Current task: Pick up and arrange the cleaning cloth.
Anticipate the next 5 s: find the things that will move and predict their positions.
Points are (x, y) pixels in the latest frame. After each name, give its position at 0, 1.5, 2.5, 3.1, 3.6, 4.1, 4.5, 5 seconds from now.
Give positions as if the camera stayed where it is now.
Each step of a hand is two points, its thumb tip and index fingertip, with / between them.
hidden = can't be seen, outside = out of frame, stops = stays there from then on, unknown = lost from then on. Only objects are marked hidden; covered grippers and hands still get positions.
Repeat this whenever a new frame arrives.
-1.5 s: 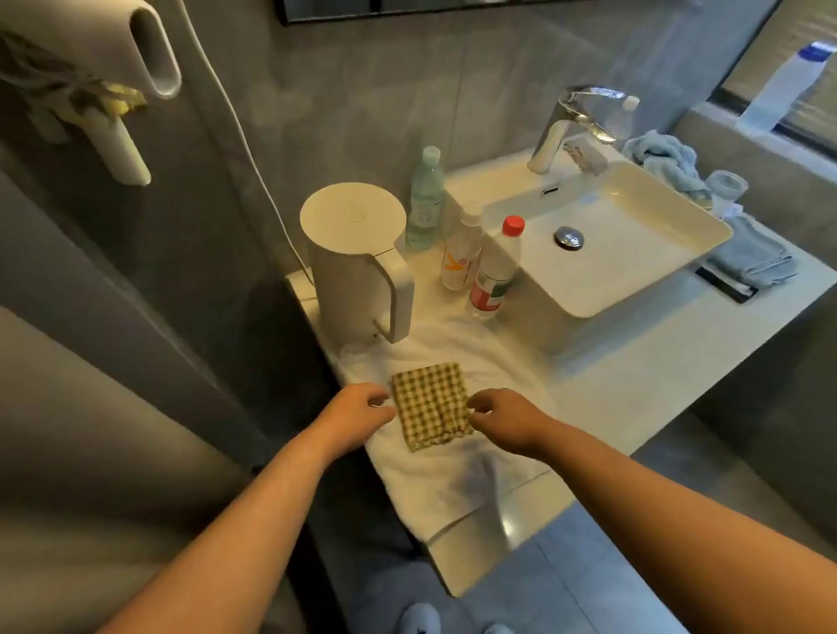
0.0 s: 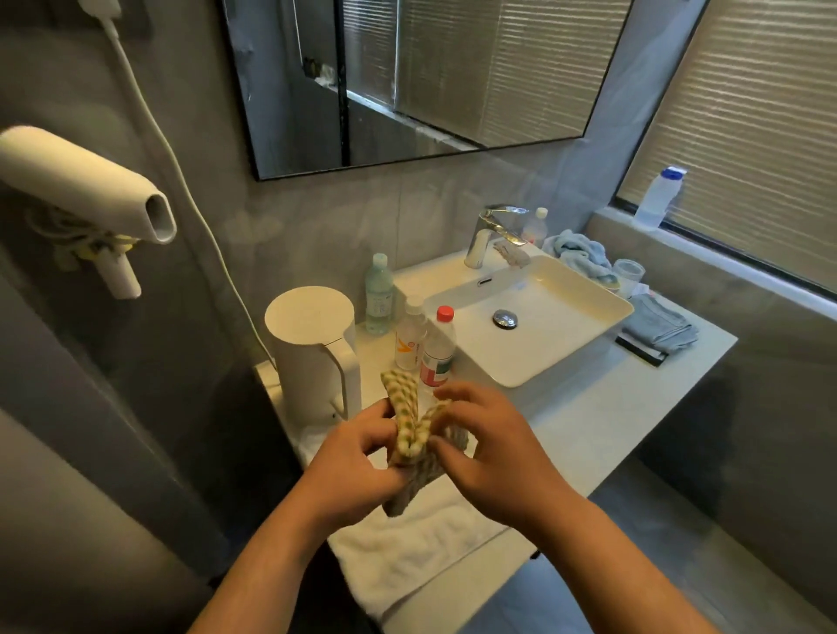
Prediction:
yellow-green checkered cleaning cloth: (413, 438) (446, 388) (461, 385) (466, 363) (507, 368) (564, 387) (570, 445) (436, 351)
left hand: (417, 465)/(415, 457) (436, 324)/(444, 319) (419, 307)/(424, 257) (423, 306)/(416, 308) (456, 308)/(474, 297) (511, 407)/(521, 349) (533, 453)/(508, 381) (392, 336)/(401, 305)
right hand: (428, 439)/(423, 426) (519, 344)/(501, 354) (517, 341)/(504, 317) (516, 315)/(513, 325) (545, 361)/(552, 329) (616, 435)/(600, 360) (643, 414)/(611, 388) (459, 306)/(447, 304)

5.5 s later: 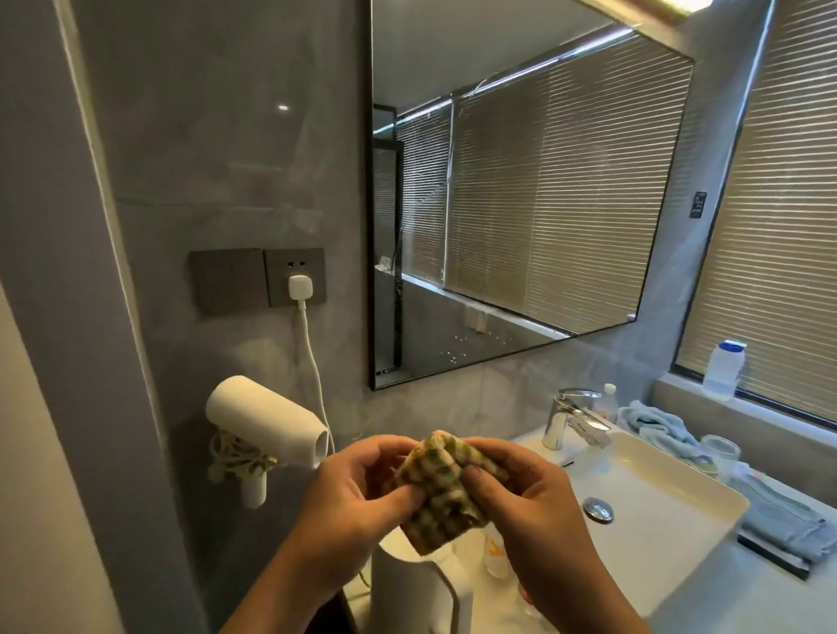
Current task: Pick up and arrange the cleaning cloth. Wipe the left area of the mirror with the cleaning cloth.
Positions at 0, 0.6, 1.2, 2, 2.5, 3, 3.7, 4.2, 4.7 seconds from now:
yellow-green checkered cleaning cloth: (442, 490) (464, 317) (449, 209) (392, 123) (417, 44) (391, 65) outside outside outside
left hand: (423, 495)/(426, 453) (455, 308)/(453, 299) (376, 158)/(367, 126) (374, 136)/(360, 42) (375, 135)/(360, 39) (372, 74)/outside stops
right hand: (463, 471)/(453, 453) (484, 326)/(468, 312) (457, 206)/(463, 199) (388, 137)/(390, 140) (432, 41)/(425, 26) (395, 74)/(392, 59) (396, 2)/outside outside outside

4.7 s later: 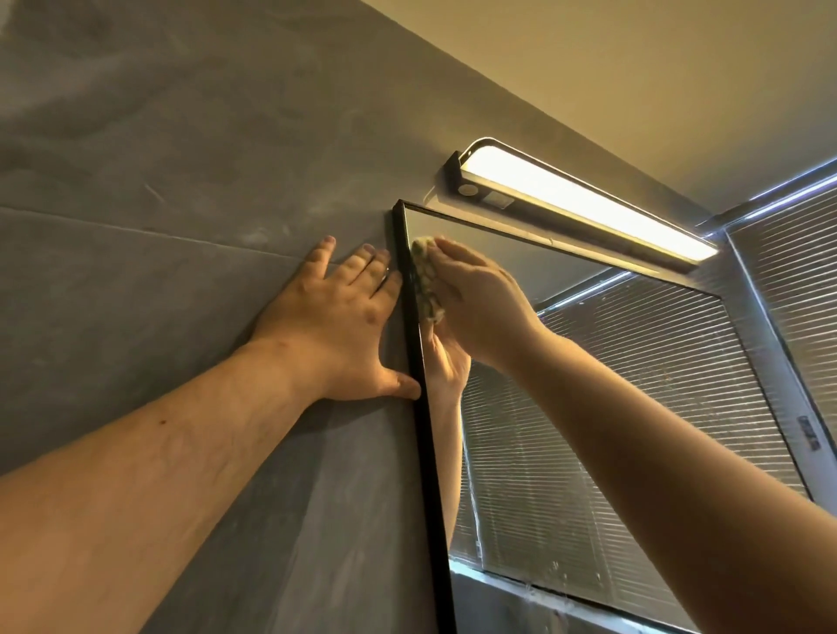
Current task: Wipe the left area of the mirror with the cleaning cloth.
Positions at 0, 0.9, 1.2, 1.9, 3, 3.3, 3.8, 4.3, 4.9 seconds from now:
yellow-green checkered cleaning cloth: (426, 277) (428, 258) (444, 362) (438, 346) (526, 371) (463, 351) (542, 354) (466, 403) (448, 433)
left hand: (429, 380)/(405, 256) (428, 379)/(404, 256) (430, 381)/(403, 259) (432, 424)/(411, 309) (440, 459)/(406, 311) (440, 457)/(409, 312) (440, 460)/(405, 313) (440, 463)/(407, 320) (445, 488)/(409, 337)
right hand: (438, 277)/(427, 241) (433, 253)/(427, 232) (447, 356)/(439, 339) (444, 354)/(437, 316) (536, 375)/(525, 339) (476, 377)/(468, 324) (551, 360)/(543, 332) (473, 426)/(469, 380) (466, 453)/(453, 408)

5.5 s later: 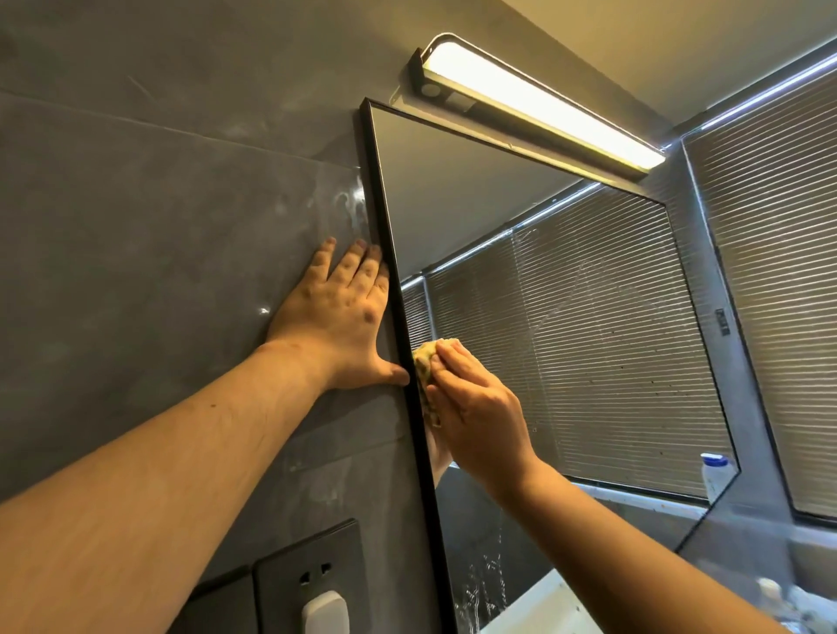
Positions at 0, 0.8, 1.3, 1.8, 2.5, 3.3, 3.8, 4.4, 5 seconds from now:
yellow-green checkered cleaning cloth: (429, 366) (499, 355) (466, 348) (478, 358) (489, 378) (494, 419) (532, 400) (484, 435) (447, 444)
left hand: (418, 369)/(385, 253) (419, 369)/(384, 252) (420, 366)/(384, 250) (418, 337)/(392, 278) (469, 360)/(479, 356) (478, 395)/(468, 385) (422, 430)/(398, 331) (433, 435)/(395, 315) (433, 434)/(397, 318)
right hand: (434, 380)/(430, 355) (508, 363)/(503, 330) (477, 358)/(472, 322) (517, 344)/(498, 330) (529, 310)/(536, 323) (487, 402)/(501, 386) (526, 413)/(531, 393) (496, 456)/(485, 427) (453, 436)/(446, 423)

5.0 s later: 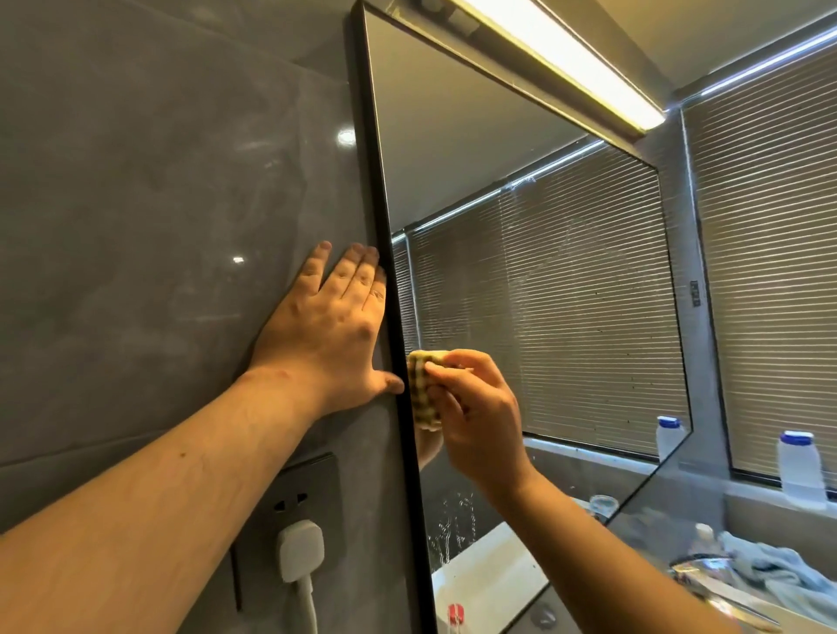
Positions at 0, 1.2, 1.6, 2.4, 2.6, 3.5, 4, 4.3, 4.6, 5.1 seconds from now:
yellow-green checkered cleaning cloth: (429, 386) (486, 325) (425, 329) (421, 298) (484, 296) (482, 258) (462, 278) (430, 336) (437, 343) (476, 363)
left hand: (416, 374)/(384, 254) (416, 375)/(383, 253) (413, 380)/(377, 263) (405, 382)/(370, 273) (410, 382)/(377, 265) (406, 383)/(373, 267) (413, 377)/(380, 260) (410, 375)/(379, 260) (412, 376)/(379, 260) (415, 386)/(382, 267)
right hand: (436, 378)/(428, 366) (489, 312)/(489, 295) (433, 321)/(423, 302) (429, 287)/(419, 272) (490, 289)/(483, 272) (487, 270)/(482, 235) (468, 296)/(468, 252) (431, 356)/(432, 327) (444, 358)/(447, 325) (487, 392)/(485, 342)

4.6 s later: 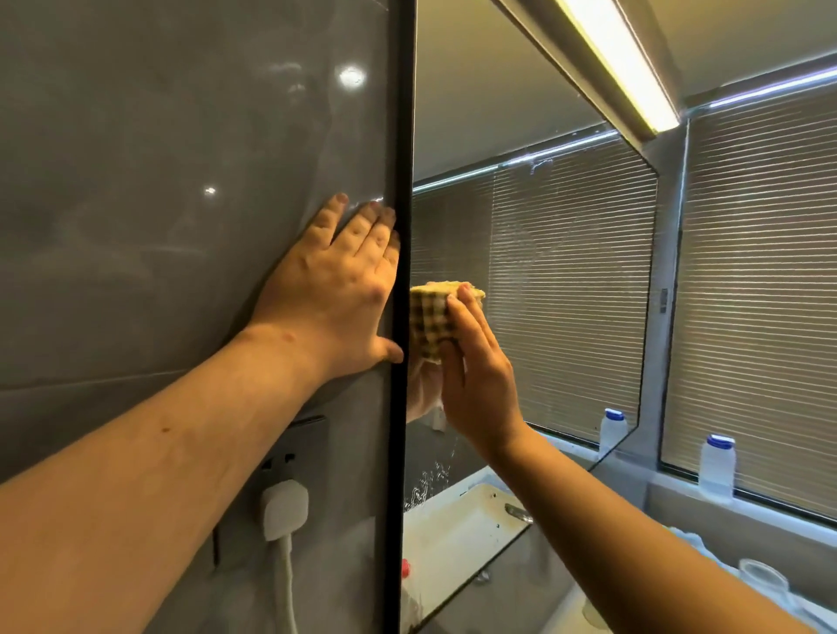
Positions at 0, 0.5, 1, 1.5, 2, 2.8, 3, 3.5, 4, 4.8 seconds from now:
yellow-green checkered cleaning cloth: (439, 316) (471, 342) (456, 387) (477, 405) (456, 443) (439, 488) (439, 490) (435, 507) (424, 552) (478, 560)
left hand: (414, 347)/(396, 220) (415, 357)/(398, 228) (417, 393)/(398, 265) (420, 395)/(399, 267) (417, 408)/(400, 272) (413, 425)/(399, 292) (412, 424)/(398, 293) (412, 426)/(397, 293) (404, 423)/(398, 318) (407, 443)/(397, 320)
right hand: (445, 333)/(451, 299) (478, 371)/(483, 322) (468, 418)/(469, 372) (487, 423)/(486, 379) (463, 459)/(463, 428) (434, 503)/(439, 480) (440, 507)/(440, 486) (428, 514)/(432, 494) (420, 573)/(423, 550) (484, 553)/(488, 552)

